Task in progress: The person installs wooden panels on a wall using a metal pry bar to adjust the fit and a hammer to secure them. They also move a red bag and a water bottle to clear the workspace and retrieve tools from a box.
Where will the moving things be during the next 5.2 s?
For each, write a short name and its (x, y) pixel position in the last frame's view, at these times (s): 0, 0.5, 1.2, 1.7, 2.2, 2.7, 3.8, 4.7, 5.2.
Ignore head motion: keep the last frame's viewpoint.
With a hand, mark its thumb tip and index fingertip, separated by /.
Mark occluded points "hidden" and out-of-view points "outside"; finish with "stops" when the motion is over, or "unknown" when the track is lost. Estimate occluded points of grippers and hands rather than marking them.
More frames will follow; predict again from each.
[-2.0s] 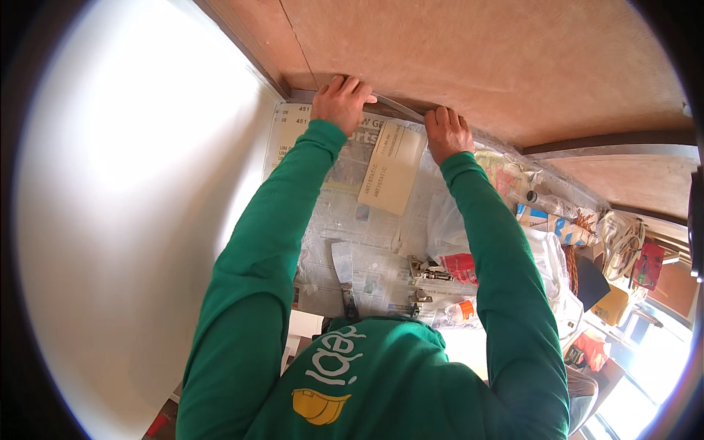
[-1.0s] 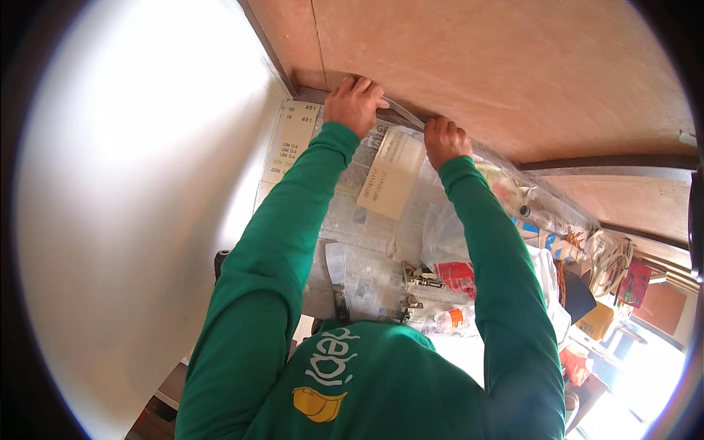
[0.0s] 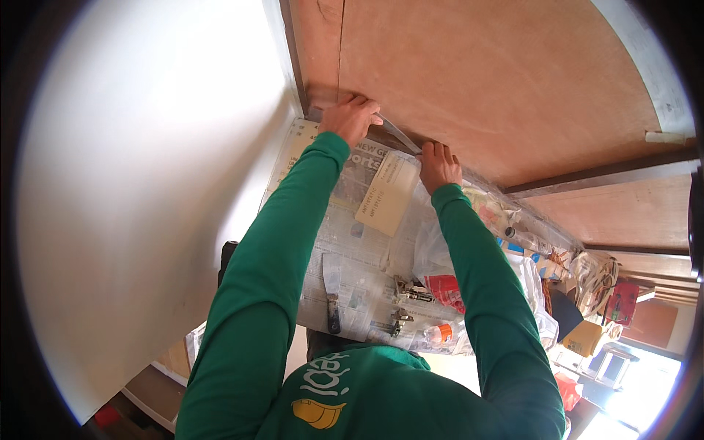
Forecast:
metal try square: (400, 135) (395, 137) (389, 123) (384, 125) (377, 133) (370, 120) (368, 129) (360, 121) (362, 125)
left hand: (364, 117)/(371, 111) (353, 123)/(361, 119) (362, 106)/(368, 102) (349, 106)/(361, 101) (338, 118)/(343, 115) (352, 97)/(341, 95) (345, 105)/(340, 120) (339, 92)/(337, 108) (335, 98)/(331, 113)
right hand: (420, 155)/(428, 152) (426, 158)/(426, 155) (409, 149)/(418, 147) (407, 149)/(414, 148) (411, 152)/(414, 148) (393, 145)/(408, 141) (398, 147)/(403, 146) (382, 147)/(392, 146) (392, 148)/(395, 149)

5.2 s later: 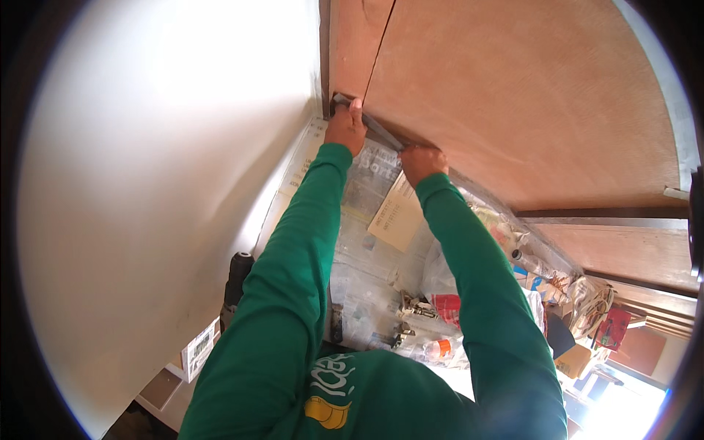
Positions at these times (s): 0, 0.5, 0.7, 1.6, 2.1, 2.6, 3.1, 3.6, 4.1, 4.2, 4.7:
metal try square: (382, 131) (384, 124) (386, 126) (381, 128) (375, 140) (405, 179) (494, 290) (475, 283) (472, 283) (472, 276) (497, 255)
left hand: (358, 101)/(351, 115) (366, 96)/(356, 96) (366, 95)/(356, 90) (362, 99)/(347, 103) (337, 118)/(333, 125) (353, 155)/(360, 160) (389, 144)/(377, 143) (385, 143)/(382, 144) (382, 144)/(379, 144) (383, 144)/(382, 144) (406, 148)/(401, 147)
right hand: (410, 158)/(413, 159) (408, 155)/(411, 155) (413, 154)/(414, 155) (408, 158)/(408, 161) (409, 158)/(409, 162) (427, 189)/(438, 178) (499, 321)/(489, 327) (486, 318)/(474, 324) (483, 317)/(481, 304) (486, 317)/(486, 302) (528, 241)/(528, 246)

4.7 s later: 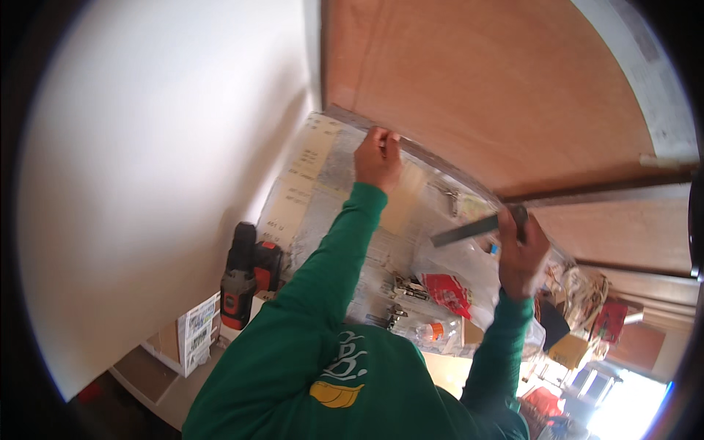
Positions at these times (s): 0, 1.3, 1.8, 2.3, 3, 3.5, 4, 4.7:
metal try square: (479, 228) (381, 115) (419, 120) (426, 123) (407, 123) (391, 120) (395, 111) (379, 109)
left hand: (393, 138)/(390, 138) (400, 98)/(391, 98) (389, 159)/(378, 148) (402, 159)/(398, 146) (424, 155)/(394, 146) (419, 140)/(388, 139) (411, 138)/(388, 137) (399, 130)/(392, 137)
right hand: (506, 213)/(508, 219) (380, 143)/(390, 136) (402, 137)/(405, 138) (438, 128)/(436, 94) (415, 113)/(413, 111) (389, 107)/(393, 107) (389, 94)/(397, 85) (368, 90)/(379, 80)

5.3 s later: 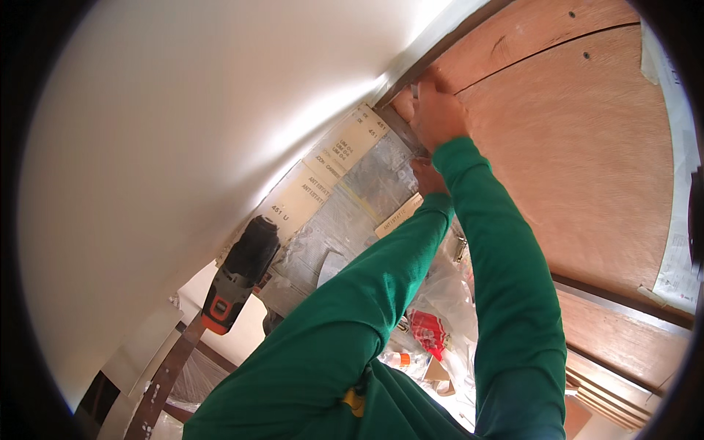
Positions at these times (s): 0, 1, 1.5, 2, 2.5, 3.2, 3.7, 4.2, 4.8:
metal try square: (415, 99) (438, 136) (452, 152) (444, 142) (445, 143) (434, 136) (441, 141) (434, 121) (424, 116)
left hand: (435, 157)/(426, 162) (449, 168)/(434, 162) (450, 178)/(425, 159) (446, 172)/(433, 165) (444, 174)/(423, 159) (441, 160)/(426, 163) (444, 166)/(422, 161) (436, 159)/(425, 161) (436, 160)/(424, 160)
right hand: (419, 104)/(429, 100) (451, 121)/(461, 125) (472, 139)/(479, 145) (458, 131)/(469, 128) (466, 129)/(474, 130) (445, 116)/(454, 117) (456, 127)/(464, 122) (445, 117)/(453, 114) (429, 109)/(438, 107)

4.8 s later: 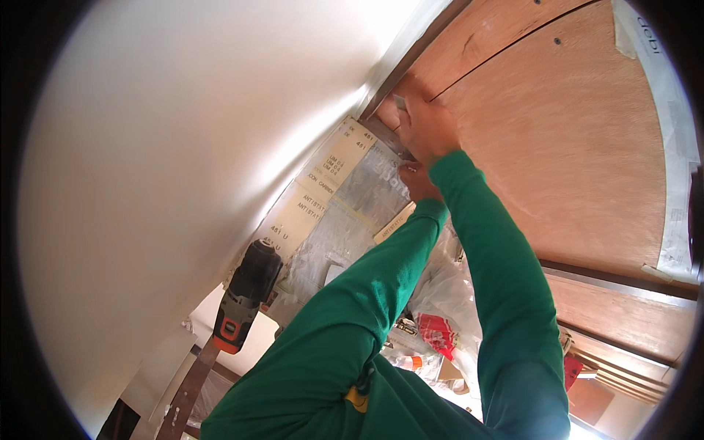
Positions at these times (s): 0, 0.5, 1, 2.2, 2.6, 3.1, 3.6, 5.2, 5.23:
metal try square: (401, 119) (414, 131) (411, 122) (419, 134) (426, 136) (416, 132) (396, 114) (422, 133) (419, 131)
left hand: (421, 160)/(410, 162) (412, 151)/(407, 157) (418, 155)/(406, 157) (409, 153)/(403, 153) (412, 158)/(394, 152) (410, 157)/(397, 146) (403, 157)/(397, 152) (408, 150)/(396, 147) (407, 149)/(394, 145)
right hand: (404, 112)/(413, 109) (420, 114)/(428, 111) (416, 112)/(425, 113) (436, 122)/(441, 119) (441, 122)/(446, 125) (439, 122)/(445, 125) (402, 97)/(412, 106) (440, 126)/(447, 125) (440, 126)/(447, 126)

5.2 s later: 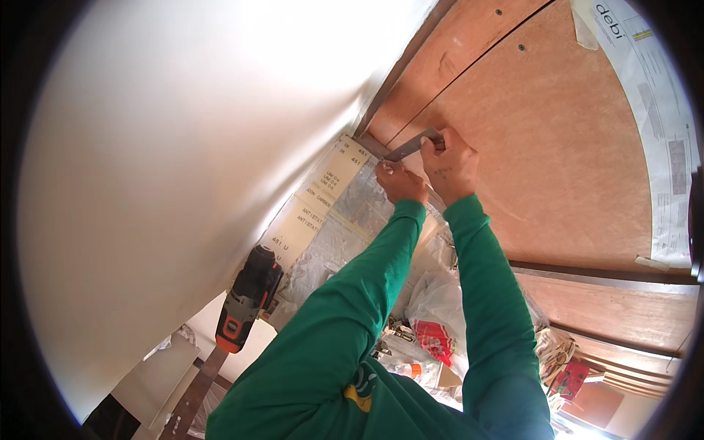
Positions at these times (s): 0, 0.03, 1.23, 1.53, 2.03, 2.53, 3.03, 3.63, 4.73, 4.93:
metal try square: (410, 146) (408, 145) (408, 149) (401, 143) (360, 118) (399, 143) (374, 116) (497, 250) outside (468, 438)
left hand: (400, 164)/(388, 161) (398, 163)/(386, 160) (400, 163)/(384, 157) (389, 158)/(387, 162) (385, 165)/(383, 168) (385, 154)/(380, 154) (383, 153)/(372, 159) (390, 196)/(389, 197) (421, 287)/(416, 286) (402, 298)/(402, 293)
right hand: (424, 138)/(431, 137) (424, 139)/(431, 138) (424, 143)/(431, 140) (419, 132)/(424, 132) (365, 122)/(371, 115) (415, 141)/(424, 134) (377, 115)/(386, 112) (540, 253)/(539, 263) outside outside/(505, 439)

